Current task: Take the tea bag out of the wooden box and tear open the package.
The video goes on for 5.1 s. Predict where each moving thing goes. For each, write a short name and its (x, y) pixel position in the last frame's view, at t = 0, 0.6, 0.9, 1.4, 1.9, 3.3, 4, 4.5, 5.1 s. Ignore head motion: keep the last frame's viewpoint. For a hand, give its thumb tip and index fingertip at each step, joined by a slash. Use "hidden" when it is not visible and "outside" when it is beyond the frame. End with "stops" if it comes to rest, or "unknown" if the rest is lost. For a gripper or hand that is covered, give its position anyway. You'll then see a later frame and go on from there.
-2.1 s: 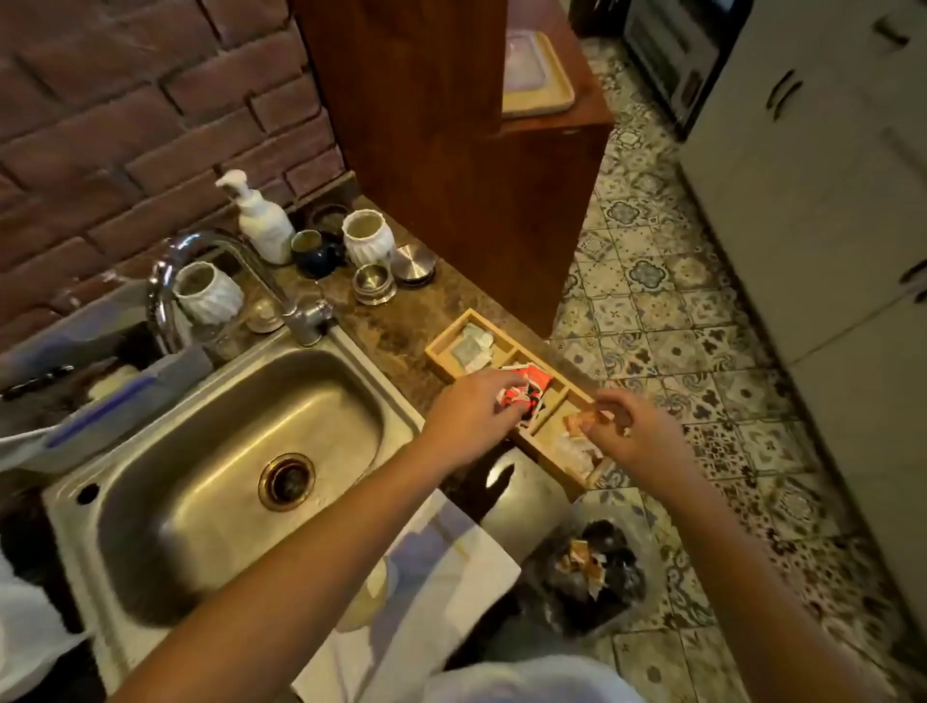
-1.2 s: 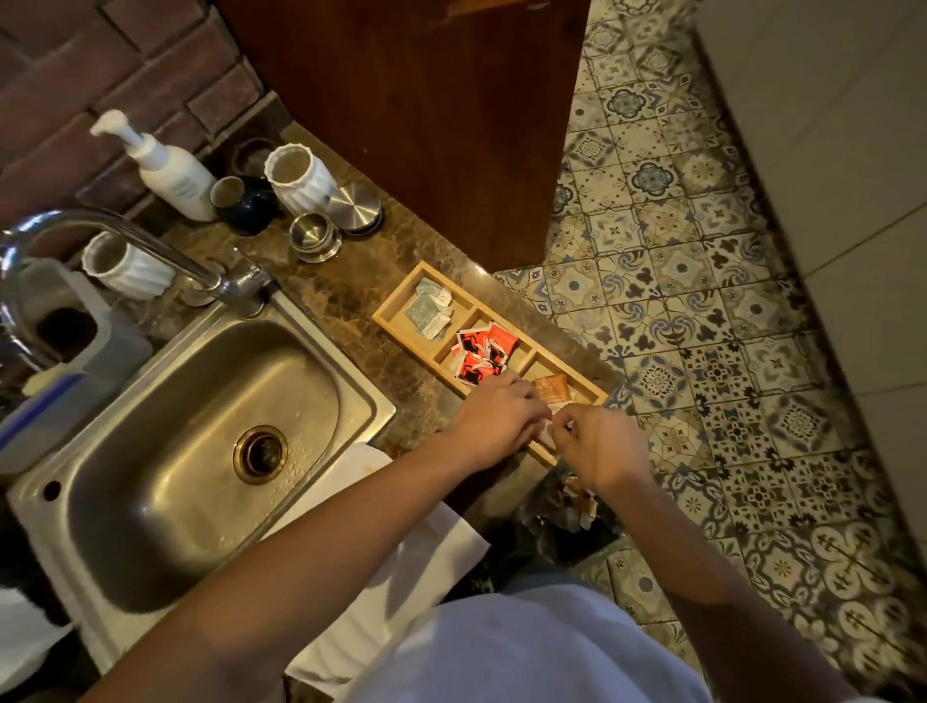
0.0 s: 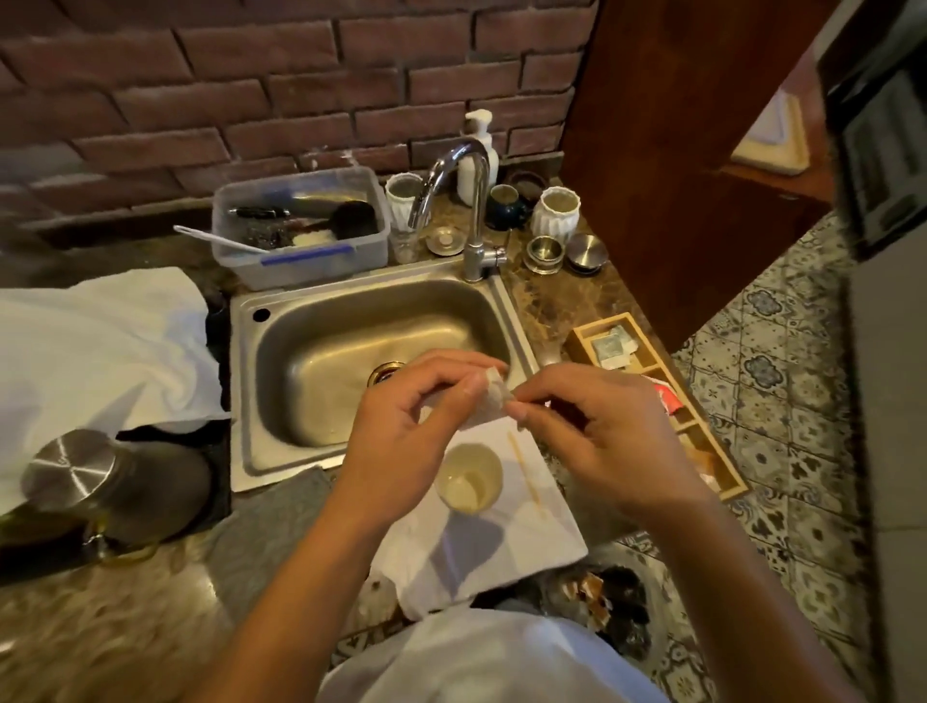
orange and white sachet: (488, 399) (400, 415) (395, 426) (413, 433) (441, 459) (419, 458) (436, 452) (431, 422) (426, 465)
left hand: (473, 375)/(494, 376) (387, 393)/(404, 387) (385, 391)/(401, 380) (408, 397)/(421, 401) (422, 415)/(432, 424) (436, 433)/(452, 435) (434, 414)/(452, 406) (437, 408)/(450, 401) (437, 436)/(448, 440)
right hand: (514, 406)/(508, 402) (452, 394)/(445, 392) (448, 396)/(448, 395) (449, 400)/(458, 413) (472, 405)/(471, 412) (459, 462)/(467, 467) (464, 435)/(465, 448) (470, 430)/(472, 436) (460, 427)/(460, 430)

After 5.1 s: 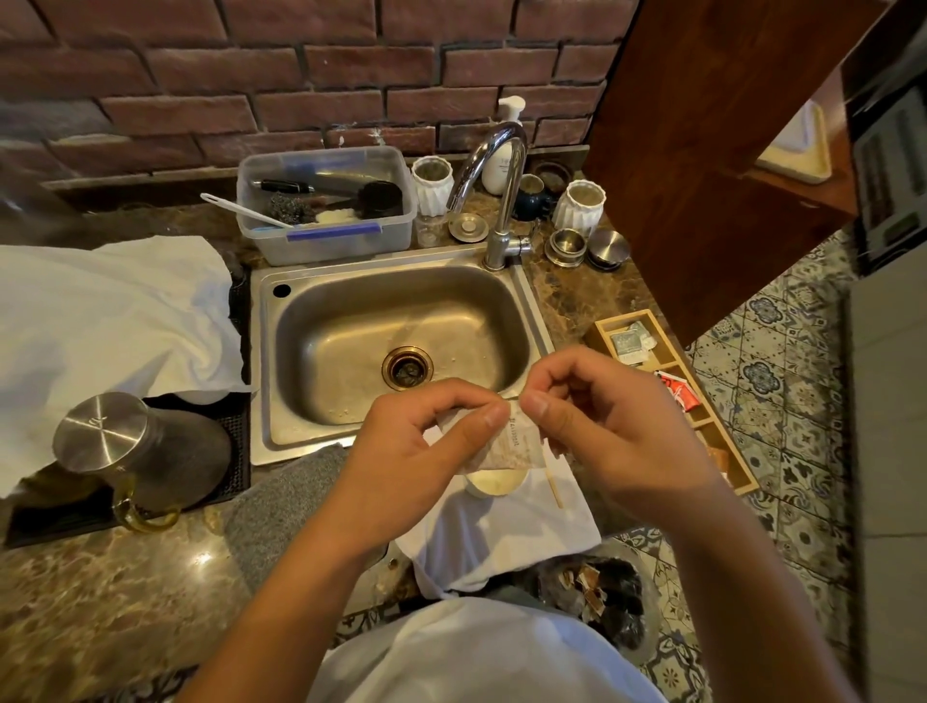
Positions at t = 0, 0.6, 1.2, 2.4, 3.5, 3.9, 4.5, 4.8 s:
orange and white sachet: (500, 436) (479, 452) (485, 448) (456, 432) (455, 422) stops
left hand: (502, 410)/(511, 416) (494, 419)/(503, 434) (500, 402)/(500, 420) (484, 418)/(487, 426) (482, 429)/(485, 428) (472, 417)/(488, 429) (483, 432)/(494, 432) (487, 443)/(493, 448)
right hand: (524, 404)/(524, 407) (510, 429)/(509, 445) (506, 429)/(510, 434) (497, 433)/(502, 435) (503, 428)/(503, 423) (497, 412)/(491, 408) (501, 428)/(499, 428) (499, 442)/(503, 444)

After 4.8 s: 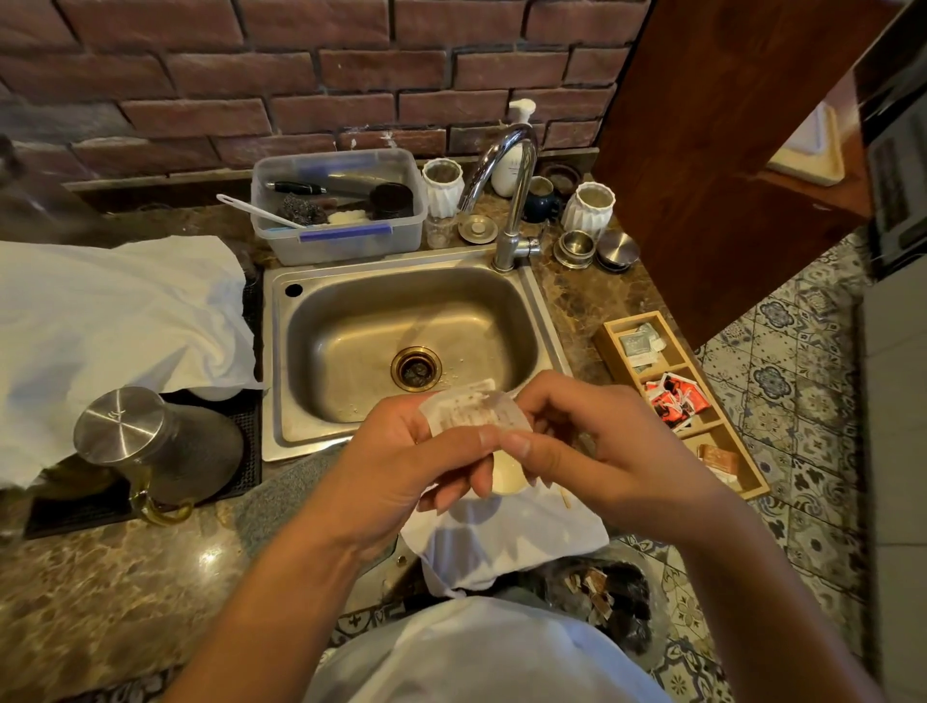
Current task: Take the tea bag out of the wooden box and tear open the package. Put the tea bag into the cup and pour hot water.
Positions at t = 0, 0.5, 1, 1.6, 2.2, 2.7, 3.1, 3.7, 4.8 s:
orange and white sachet: (469, 413) (451, 407) (454, 407) (477, 425) (549, 399) (602, 406) (597, 432) (602, 433) (614, 459)
torn sachet strip: (512, 396) (505, 398) (499, 400) (512, 458) (650, 417) (624, 462) (618, 453) stops
left hand: (499, 436)/(504, 442) (480, 422)/(471, 457) (478, 423)/(489, 441) (503, 434)/(507, 426) (581, 408)/(580, 433) (590, 401)/(638, 434) (595, 430)/(619, 435) (597, 434)/(622, 439) (601, 444)/(628, 470)
right hand: (510, 436)/(514, 438) (501, 431)/(498, 434) (515, 408)/(506, 426) (514, 421)/(510, 453) (668, 397)/(652, 410) (637, 451)/(640, 453) (627, 470)/(625, 468) (627, 470)/(619, 469) (634, 451)/(612, 423)

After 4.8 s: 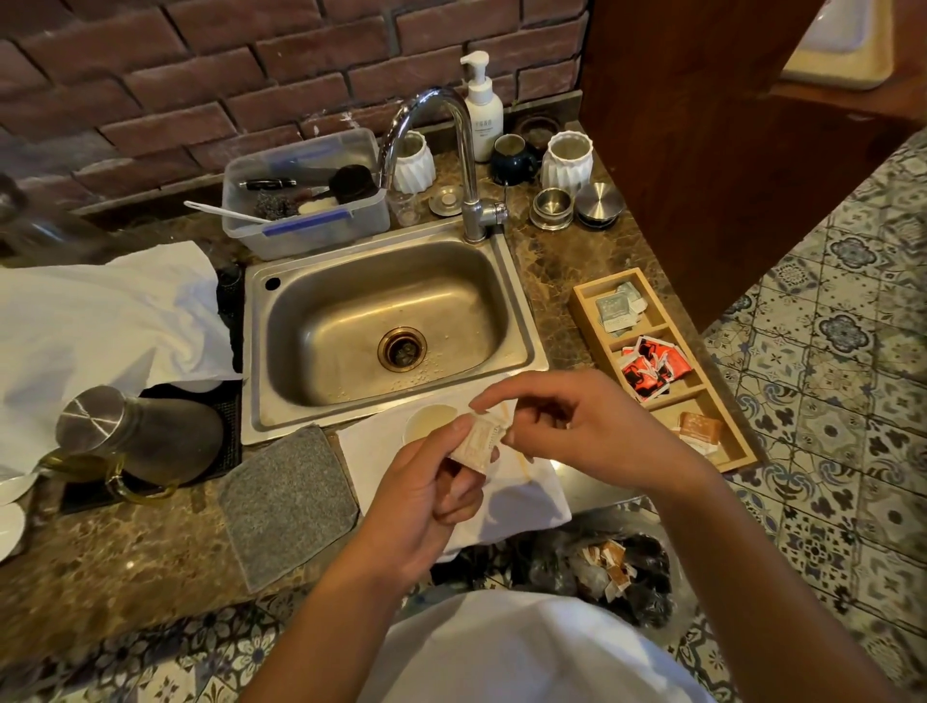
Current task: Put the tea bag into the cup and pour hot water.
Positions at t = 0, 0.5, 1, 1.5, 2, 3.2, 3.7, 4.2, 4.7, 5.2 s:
orange and white sachet: (481, 438) (445, 443) (427, 443) (410, 466) (436, 457) (433, 460) (433, 460) (433, 451) stops
left hand: (470, 422)/(497, 449) (445, 421)/(469, 481) (408, 451)/(413, 441) (395, 467)/(396, 488) (424, 454)/(422, 487) (420, 453)/(413, 488) (418, 451)/(421, 490) (420, 440)/(416, 487) stops
right hand: (506, 429)/(477, 400) (468, 443)/(462, 430) (441, 454)/(447, 451) (416, 468)/(415, 483) (445, 457)/(447, 480) (443, 455)/(458, 491) (444, 447)/(454, 487) (453, 448)/(455, 476) (446, 450)/(449, 481) (444, 446)/(456, 477)

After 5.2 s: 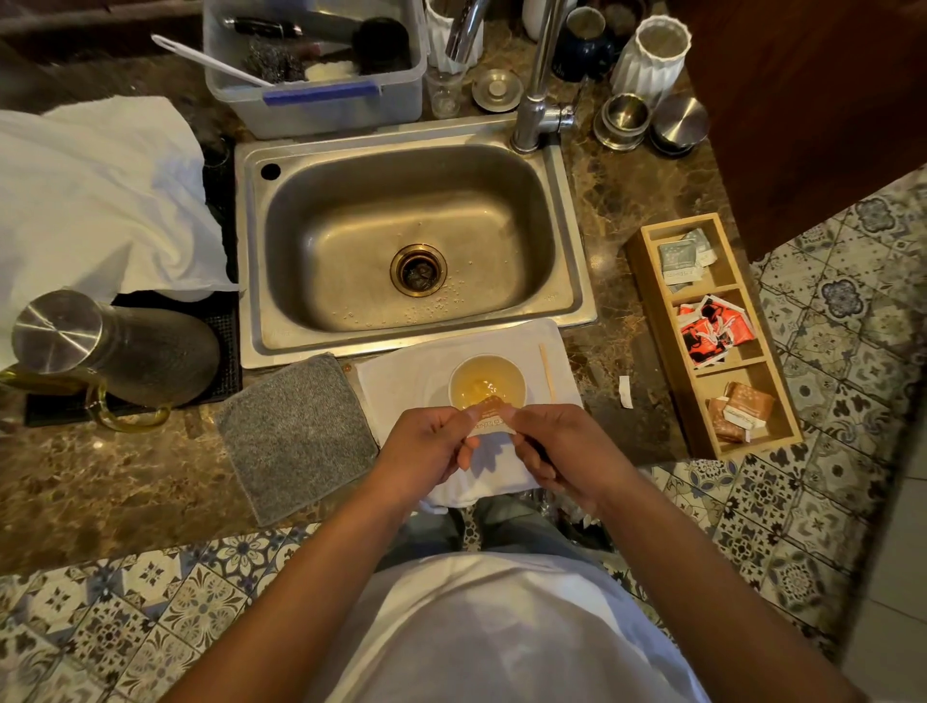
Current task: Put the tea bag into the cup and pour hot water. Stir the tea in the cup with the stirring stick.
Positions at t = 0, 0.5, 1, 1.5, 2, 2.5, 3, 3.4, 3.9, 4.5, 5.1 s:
orange and white sachet: (491, 415) (498, 415) (497, 416) (505, 423) (563, 407) (646, 415) (633, 415) (628, 424) (627, 424) (634, 424) (641, 424)
left hand: (478, 406)/(477, 448) (483, 408)/(478, 451) (483, 410)/(480, 453) (488, 406)/(483, 454) (548, 423)/(553, 442) (627, 419)/(631, 435) (618, 411)/(609, 425) (617, 421)/(604, 429) (615, 421)/(595, 416) (621, 438)/(591, 453) (455, 393)/(443, 418)
right hand: (504, 408)/(519, 446) (510, 407)/(524, 446) (495, 410)/(508, 450) (511, 420)/(525, 463) (574, 419)/(568, 436) (652, 432)/(659, 457) (638, 429)/(633, 448) (635, 434)/(636, 451) (640, 436)/(642, 450) (600, 416)/(607, 431) (554, 402)/(562, 400)

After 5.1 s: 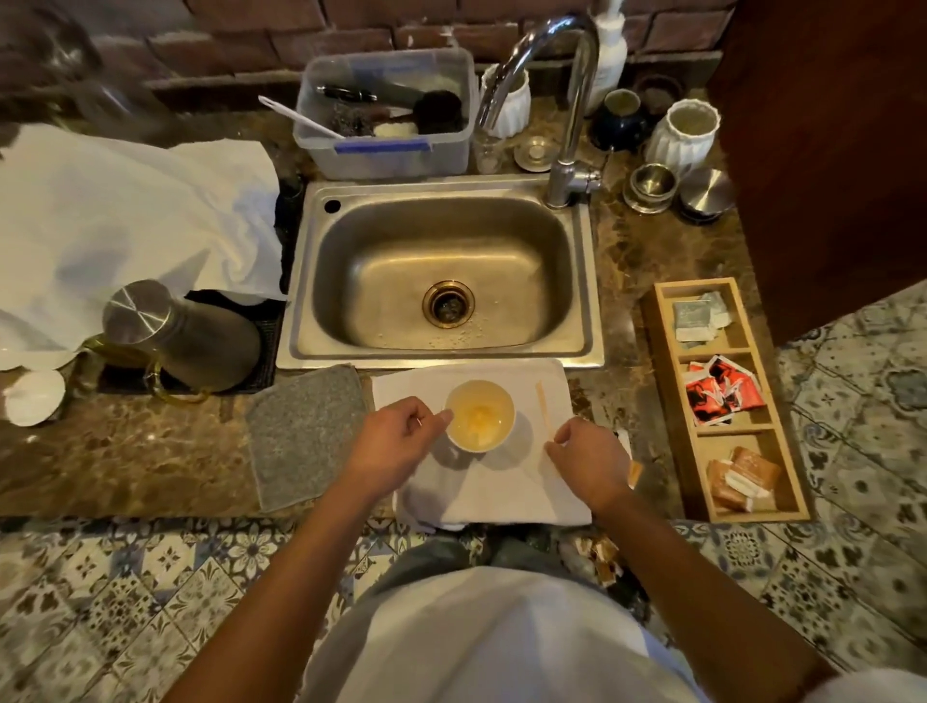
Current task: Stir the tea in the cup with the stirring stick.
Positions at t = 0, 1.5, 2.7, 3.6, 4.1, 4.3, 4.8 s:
thin wooden stirring stick: (543, 406) (476, 425) (468, 423) hidden hidden hidden hidden
right hand: (550, 438)/(559, 439) (484, 409)/(486, 414) (463, 409)/(478, 411) (464, 390)/(477, 389) (469, 423)/(477, 420) (460, 397)/(469, 393) (471, 416)/(479, 416)

